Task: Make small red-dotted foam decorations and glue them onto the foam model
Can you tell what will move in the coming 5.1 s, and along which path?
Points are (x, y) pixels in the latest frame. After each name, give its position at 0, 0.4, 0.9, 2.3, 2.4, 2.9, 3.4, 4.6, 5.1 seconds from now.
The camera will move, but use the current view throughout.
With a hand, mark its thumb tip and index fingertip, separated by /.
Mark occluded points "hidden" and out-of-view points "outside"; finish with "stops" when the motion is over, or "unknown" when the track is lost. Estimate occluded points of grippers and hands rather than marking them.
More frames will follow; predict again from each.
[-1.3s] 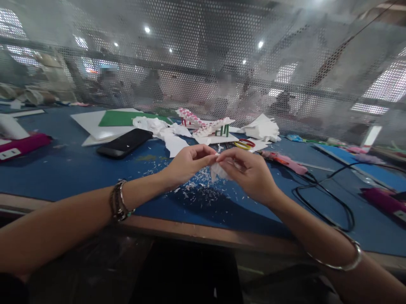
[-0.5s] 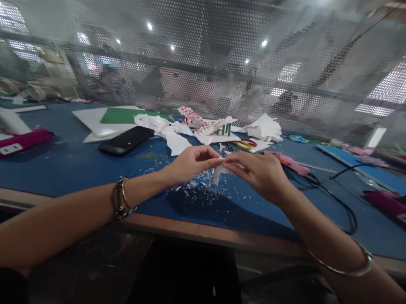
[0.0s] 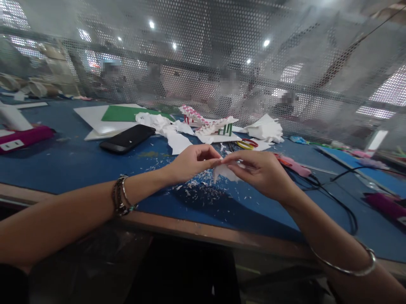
small white foam piece: (222, 171) (221, 171) (220, 171) (225, 164) (225, 164) (224, 167) (222, 166) (215, 166) (216, 166)

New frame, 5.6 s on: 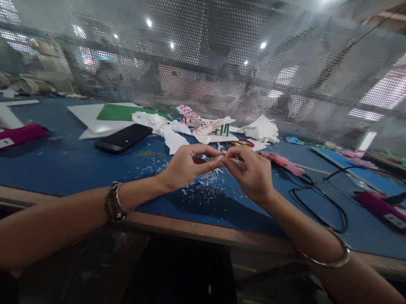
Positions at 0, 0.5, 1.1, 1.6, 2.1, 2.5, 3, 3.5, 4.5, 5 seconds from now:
small white foam piece: (221, 159) (220, 157) (220, 165) (220, 165) (222, 162) (217, 163) (214, 163) (215, 164) (220, 167) (219, 165)
left hand: (224, 163)/(225, 158) (220, 155)/(225, 151) (222, 158)/(223, 151) (222, 158)/(227, 161) (219, 156)/(224, 156) (217, 154)/(215, 160) (218, 155)/(216, 161) (219, 158)/(218, 162) (222, 159)/(217, 173) (222, 160)/(220, 168)
right hand: (224, 159)/(225, 162) (225, 156)/(224, 158) (221, 162)/(224, 163) (225, 157)/(227, 160) (226, 155)/(225, 157) (224, 160)/(221, 156) (224, 161)/(216, 157) (225, 160)/(221, 161) stops

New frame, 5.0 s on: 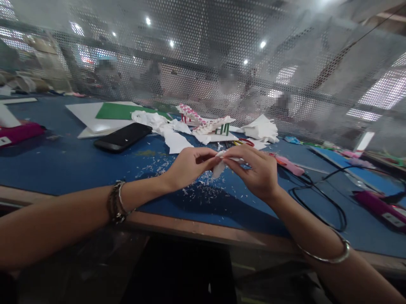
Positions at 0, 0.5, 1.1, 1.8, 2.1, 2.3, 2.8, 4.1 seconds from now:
left hand: (223, 159)/(221, 167) (219, 160)/(221, 164) (219, 162)/(224, 167) (219, 158)/(222, 160) (219, 163)/(223, 158) (217, 160)/(224, 156) (220, 159)/(223, 164) (218, 153)/(223, 157)

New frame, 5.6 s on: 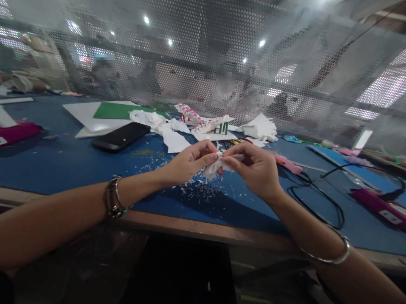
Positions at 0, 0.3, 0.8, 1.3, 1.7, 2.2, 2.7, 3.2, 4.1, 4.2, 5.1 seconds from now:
right hand: (222, 158)/(225, 160) (222, 159)/(225, 161) (224, 157)/(226, 158) (223, 158)/(227, 158) (224, 158)/(223, 158) (224, 157)/(227, 159) (224, 160)/(221, 154) (225, 162)/(216, 158) (223, 157)/(220, 158) (222, 158)/(221, 158) (224, 157)/(224, 160)

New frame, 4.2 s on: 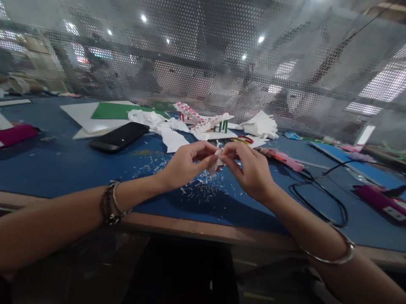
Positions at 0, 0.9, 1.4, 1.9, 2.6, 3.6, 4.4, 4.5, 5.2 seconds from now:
left hand: (220, 158)/(222, 159) (220, 159)/(223, 158) (219, 158)/(223, 160) (219, 158)/(223, 159) (215, 152)/(218, 158) (216, 158)/(222, 160) (216, 154)/(211, 161) stops
right hand: (222, 157)/(221, 157) (224, 156)/(224, 159) (226, 155)/(227, 161) (225, 158)/(227, 158) (221, 159)/(225, 160) (221, 156)/(224, 162) (221, 166)/(214, 161) (222, 165)/(213, 159) (224, 167)/(216, 166)

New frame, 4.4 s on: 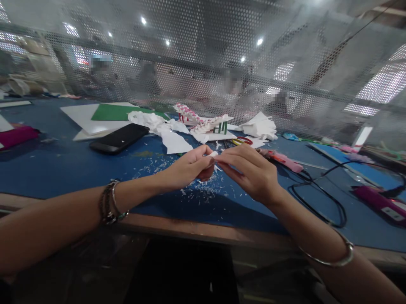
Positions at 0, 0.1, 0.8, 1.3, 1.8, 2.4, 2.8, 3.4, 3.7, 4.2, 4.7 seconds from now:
small white foam piece: (213, 156) (213, 156) (214, 156) (213, 154) (213, 156) (214, 155) (217, 156) (215, 162) (214, 167) (214, 158) (213, 157)
left hand: (216, 155)/(211, 163) (216, 155)/(211, 163) (215, 156)/(212, 163) (216, 155)/(211, 162) (213, 156)/(211, 162) (213, 156)/(211, 161) (217, 155)/(217, 164) (213, 160)/(217, 171) (211, 169)/(209, 177) (214, 160)/(209, 172) (214, 160)/(209, 173)
right hand: (221, 167)/(213, 162) (221, 166)/(213, 160) (223, 168)/(215, 167) (218, 165)/(212, 161) (217, 161)/(219, 164) (217, 160)/(217, 161) (221, 157)/(223, 162) (219, 169)/(220, 171) (218, 169)/(220, 172) (221, 167)/(219, 170) (219, 167)/(216, 170)

